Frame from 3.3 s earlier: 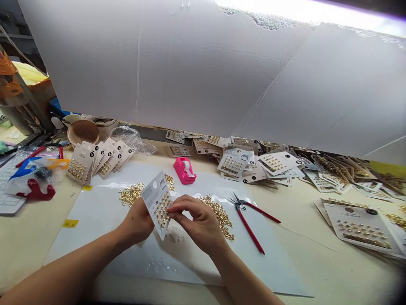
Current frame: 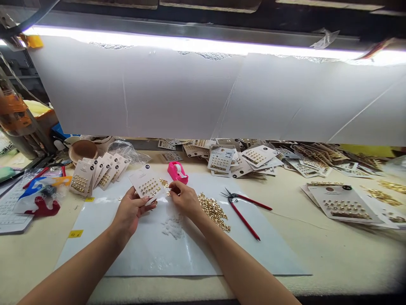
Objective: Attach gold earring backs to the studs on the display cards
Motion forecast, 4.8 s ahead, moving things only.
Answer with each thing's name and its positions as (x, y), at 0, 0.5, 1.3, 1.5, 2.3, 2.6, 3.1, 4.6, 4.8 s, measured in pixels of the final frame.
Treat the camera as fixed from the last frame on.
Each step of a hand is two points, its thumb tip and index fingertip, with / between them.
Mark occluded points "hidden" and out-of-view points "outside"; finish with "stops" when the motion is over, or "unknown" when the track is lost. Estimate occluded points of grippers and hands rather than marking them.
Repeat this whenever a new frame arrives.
white earring display card: (147, 185) (151, 186) (155, 188) (155, 187) (165, 188) (171, 196) (167, 193) (147, 210) (147, 210)
left hand: (151, 198)/(147, 185) (155, 197)/(152, 186) (160, 202)/(158, 190) (161, 202)/(158, 191) (162, 201)/(161, 185) (165, 207)/(168, 190) (165, 203)/(157, 201) (137, 202)/(160, 192) (139, 202)/(163, 197)
right hand: (173, 193)/(168, 190) (171, 190)/(168, 190) (163, 202)/(164, 206) (164, 202)/(164, 205) (166, 198)/(167, 199) (164, 206)/(159, 207) (162, 202)/(164, 203) (230, 220)/(225, 221) (246, 216)/(245, 208)

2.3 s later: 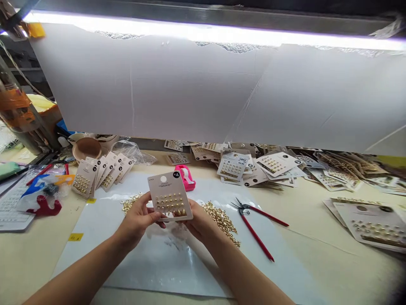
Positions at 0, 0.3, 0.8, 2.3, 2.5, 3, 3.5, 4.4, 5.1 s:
white earring display card: (170, 197) (177, 208) (172, 203) (149, 221) (149, 222) (151, 224) (149, 224) hidden (152, 229)
red-handled pliers: (252, 219) (252, 219) (252, 219) (252, 219) (255, 218) (262, 221) (286, 257) (276, 257) (194, 236)
left hand: (166, 213)/(166, 193) (170, 220)/(173, 199) (169, 215)/(161, 210) (139, 213)/(164, 201) (141, 212)/(167, 207) (147, 210)/(167, 206) (146, 209)/(165, 205) unknown
right hand: (171, 208)/(171, 208) (168, 220)/(163, 218) (166, 212)/(168, 213) (240, 235)/(234, 235) (258, 231)/(258, 222) (263, 227)/(257, 214) (282, 265)/(270, 237) (273, 268)/(261, 241) (188, 249)/(189, 219)

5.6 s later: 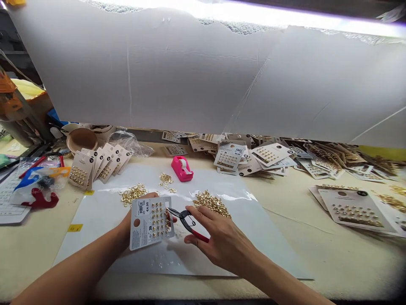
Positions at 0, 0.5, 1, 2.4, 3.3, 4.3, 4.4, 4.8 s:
white earring display card: (151, 222) (152, 218) (146, 204) (146, 202) (149, 213) stops
red-handled pliers: (192, 224) (196, 216) (243, 199) (245, 206) stops
left hand: (162, 203)/(163, 209) (153, 204)/(165, 207) (141, 196)/(153, 195) (145, 196)/(158, 196) (150, 202)/(163, 204) (155, 203)/(155, 207) stops
right hand: (186, 236)/(185, 210) (192, 226)/(191, 200) (235, 199)/(245, 198) (188, 207)/(186, 210) (169, 201)/(167, 203) (168, 202)/(166, 206) stops

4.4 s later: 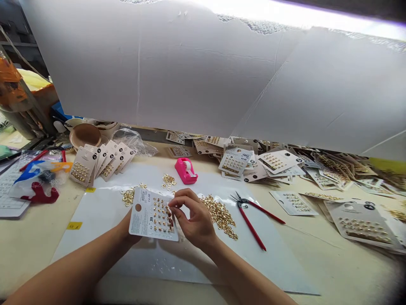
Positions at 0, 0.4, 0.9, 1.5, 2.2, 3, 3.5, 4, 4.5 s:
white earring display card: (154, 215) (154, 216) (155, 217) (157, 193) (169, 190) (162, 194) (163, 196) (163, 193) (165, 188)
left hand: (160, 205)/(155, 211) (161, 205)/(157, 212) (162, 203)/(158, 210) (165, 196)/(160, 200) (150, 197)/(151, 195) (126, 188)/(129, 182) (72, 166)/(63, 146) (131, 185)/(130, 170) (162, 200)/(160, 191)
right hand: (173, 205)/(170, 208) (170, 206)/(168, 209) (170, 204)/(165, 203) (173, 208)/(171, 210) (181, 198)/(182, 204) (175, 202)/(176, 208) (175, 204)/(176, 209) (178, 199)/(179, 206) (180, 195)/(179, 199)

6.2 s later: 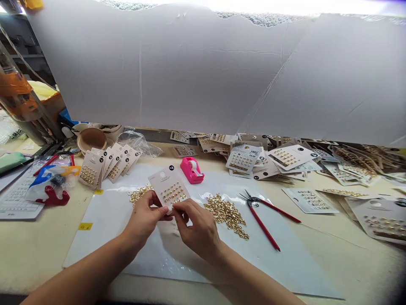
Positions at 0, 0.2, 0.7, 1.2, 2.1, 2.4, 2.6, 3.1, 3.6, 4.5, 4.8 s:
white earring display card: (169, 187) (170, 188) (169, 185) (191, 203) (154, 223) (147, 216) (146, 215) (146, 208) (149, 208) (148, 211) (148, 211)
red-handled pliers: (261, 211) (261, 211) (261, 211) (261, 211) (261, 211) (261, 211) (264, 211) (262, 211) (277, 225) (234, 221) (234, 223)
left hand: (173, 206)/(167, 198) (174, 207)/(169, 200) (169, 200)/(164, 195) (180, 215)/(175, 207) (159, 207)/(176, 202) (157, 195)/(170, 195) (154, 191)/(169, 185) (149, 190)/(168, 193) (151, 192)/(172, 186) (146, 189)/(172, 200) (154, 195)/(169, 196)
right hand: (178, 210)/(173, 211) (177, 210)/(172, 213) (191, 197)/(188, 194) (180, 216)/(176, 219) (177, 214)/(174, 216) (223, 205)/(218, 195) (260, 212)/(264, 203) (261, 218)/(264, 202) (274, 231)/(265, 220) (233, 226)/(229, 215) (232, 227)/(227, 217)

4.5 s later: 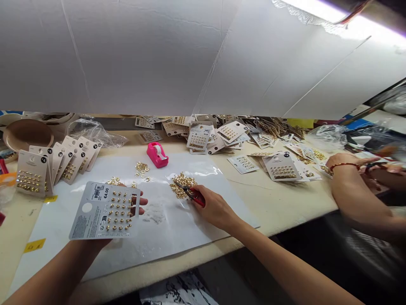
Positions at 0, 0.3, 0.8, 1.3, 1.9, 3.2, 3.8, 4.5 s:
white earring display card: (105, 211) (106, 211) (107, 211) (107, 211) (106, 211) (107, 209) (107, 209) (112, 217)
red-handled pliers: (193, 195) (193, 197) (184, 201) (182, 201) (177, 211) (203, 214) (202, 214) (160, 213)
left hand: (103, 186)/(131, 192) (112, 191)/(129, 189) (112, 190)/(133, 180) (113, 188)/(136, 181) (111, 187)/(136, 183) (114, 191)/(135, 189) (117, 191)/(137, 194) (108, 202)/(135, 192)
right hand: (193, 199)/(189, 191) (192, 200)/(188, 193) (188, 203)/(182, 196) (186, 204)/(178, 196) (183, 206)/(178, 202) (201, 222)/(201, 203) (201, 222)/(200, 204) (162, 229)/(162, 197)

